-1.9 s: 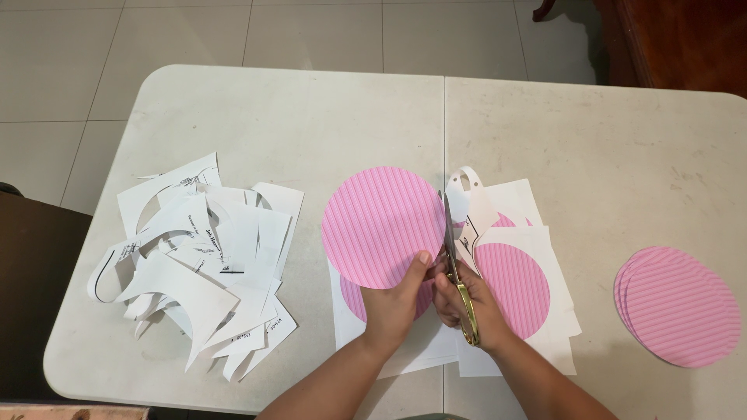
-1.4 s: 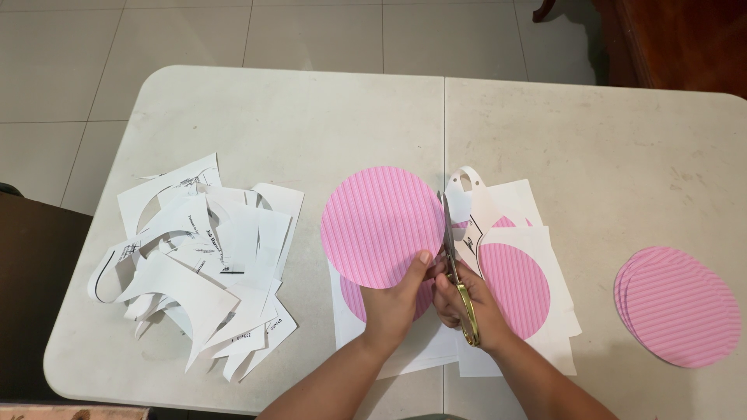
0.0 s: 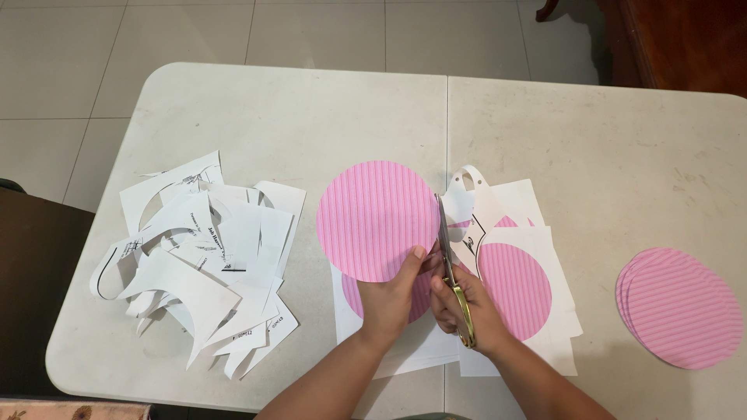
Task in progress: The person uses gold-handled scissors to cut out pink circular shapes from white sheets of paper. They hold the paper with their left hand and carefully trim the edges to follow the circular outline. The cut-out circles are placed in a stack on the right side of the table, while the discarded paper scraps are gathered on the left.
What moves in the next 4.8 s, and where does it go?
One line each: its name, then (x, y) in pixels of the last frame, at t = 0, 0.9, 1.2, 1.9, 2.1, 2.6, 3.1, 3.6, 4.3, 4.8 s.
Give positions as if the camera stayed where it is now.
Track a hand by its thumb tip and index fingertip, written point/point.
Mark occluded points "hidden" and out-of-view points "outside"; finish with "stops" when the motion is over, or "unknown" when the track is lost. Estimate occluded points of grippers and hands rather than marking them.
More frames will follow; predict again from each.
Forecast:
gold-handled scissors: (448, 264) (490, 300) (585, 344) outside outside (552, 325) (473, 300) (478, 275) (466, 268) (327, 278)
pink striped paper circle: (378, 222) (417, 265) (491, 293) (651, 295) (676, 317) stops
white paper scrap with black print: (472, 228) (475, 238) (475, 238) (475, 238) (475, 238) (475, 238) (475, 238) (461, 242) (428, 223) (232, 255)
left hand: (418, 249)/(416, 236) (448, 324)/(439, 303) (470, 314)/(445, 266) (669, 315)/(660, 263) (672, 324)/(688, 290) (467, 290)/(463, 240) (445, 274)/(415, 200) (453, 244)/(439, 197) (445, 196)/(438, 159) (234, 231)/(201, 200)
right hand: (437, 279)/(433, 288) (466, 311)/(466, 325) (551, 349)/(554, 355) (746, 377)/outside (746, 373)/outside (532, 341)/(538, 333) (458, 318)/(464, 310) (455, 291)/(462, 284) (450, 283)/(448, 281) (311, 310)/(313, 288)

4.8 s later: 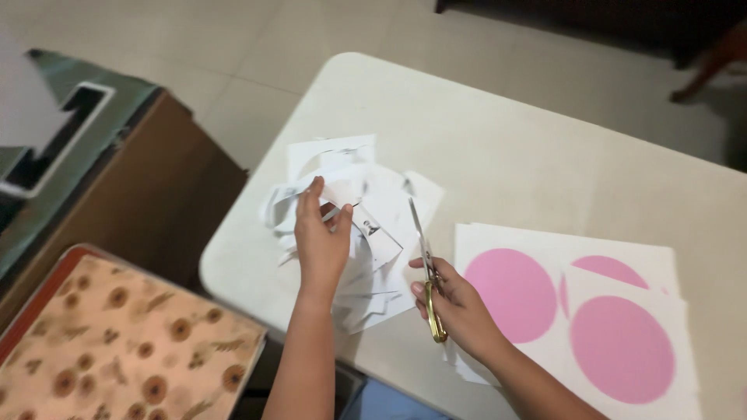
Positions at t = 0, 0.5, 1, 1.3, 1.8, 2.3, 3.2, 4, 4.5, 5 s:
gold-handled scissors: (426, 259) (429, 288) (556, 306) (571, 303) (566, 300) (540, 285) (535, 283) (542, 280) (547, 280) (547, 277)
white paper scrap with black print: (366, 222) (300, 244) stops
white sheet with one pink circle: (622, 349) (622, 349) (622, 349) (622, 349) (591, 309) (505, 308) (494, 238) (495, 204) (499, 198) (505, 203)
left hand: (348, 208)/(322, 178) (409, 278)/(393, 226) (522, 307)/(513, 245) (544, 308)/(517, 233) (554, 276)/(541, 252) (468, 315)/(432, 305) (453, 223)/(445, 217) (477, 229)/(463, 218) (489, 231)/(477, 223) (504, 239)/(490, 224)
right hand: (413, 284)/(409, 268) (419, 305)/(413, 277) (544, 321)/(538, 298) (566, 320)/(553, 300) (558, 320)/(551, 296) (534, 298)/(520, 287) (538, 290)/(505, 282) (537, 290)/(511, 284) (544, 289)/(515, 286) (546, 286)/(517, 285)

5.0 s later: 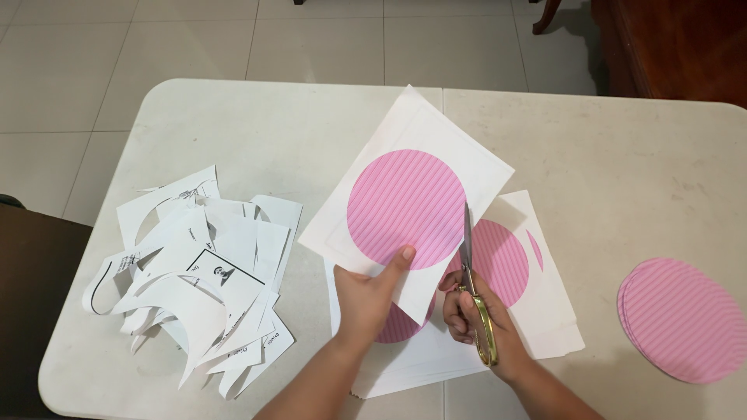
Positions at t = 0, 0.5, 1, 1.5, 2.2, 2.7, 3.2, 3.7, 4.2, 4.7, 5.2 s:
gold-handled scissors: (469, 279) (471, 279) (471, 277) (474, 278) (472, 280) (473, 280) (473, 277) (475, 280) (476, 283) (483, 283) (484, 282)
white sheet with one pink circle: (406, 209) (409, 220) (410, 219) (413, 223) (412, 226) (411, 224) (409, 222) (417, 225) (415, 215) (424, 223) (424, 226)
left hand: (409, 248)/(399, 232) (416, 259)/(406, 241) (420, 260)/(405, 241) (422, 264)/(411, 249) (423, 267)/(412, 251) (422, 265)/(407, 245) (420, 263)/(407, 243) (419, 263)/(407, 244) (416, 263)/(404, 245) (428, 273)/(410, 250) (432, 276)/(421, 258)
right hand: (465, 290)/(442, 289) (456, 297)/(448, 286) (455, 293)/(445, 271) (458, 292)/(448, 269) (458, 295)/(451, 266) (457, 295)/(448, 278) (456, 292)/(453, 290) (460, 294)/(460, 295) (464, 297)/(456, 296) (470, 295)/(460, 294) (471, 295)/(461, 293)

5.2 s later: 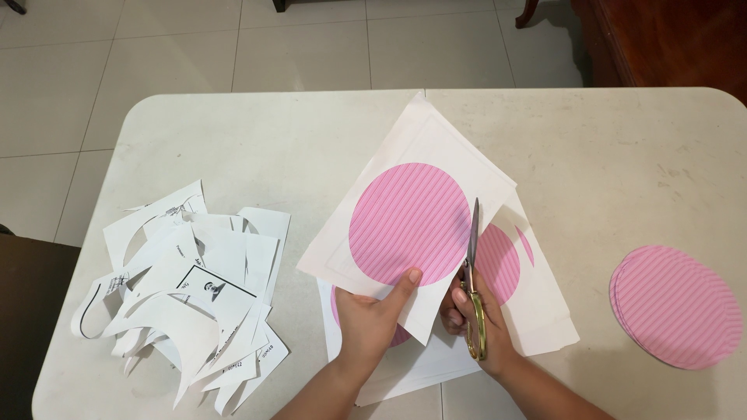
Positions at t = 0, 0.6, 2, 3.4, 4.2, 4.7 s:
left hand: (416, 272)/(405, 255) (413, 269)/(400, 250) (408, 263)/(396, 242) (397, 255)/(390, 244) stops

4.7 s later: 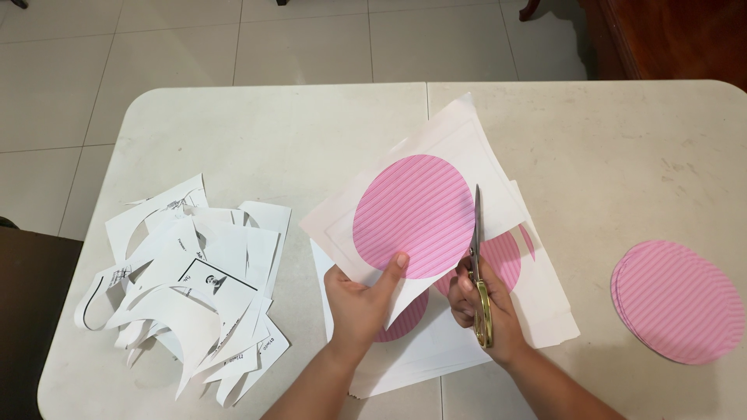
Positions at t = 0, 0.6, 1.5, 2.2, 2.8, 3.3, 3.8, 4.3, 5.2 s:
gold-handled scissors: (475, 262) (469, 269) (456, 278) stops
white sheet with one pink circle: (413, 216) (406, 220) (390, 234) (389, 234) (388, 233) (381, 236) stops
left hand: (401, 256)/(395, 244) (418, 275)/(432, 261) (430, 277)/(444, 310) (429, 275)/(452, 298) (426, 273)/(446, 281) (422, 269)/(438, 267) (423, 272)/(432, 278) (422, 275)/(430, 276) (421, 273)/(430, 266)
right hand: (462, 276)/(460, 282) (456, 282)/(453, 286) (450, 290)/(433, 294) (448, 289)/(436, 288) (447, 290)/(434, 288) stops

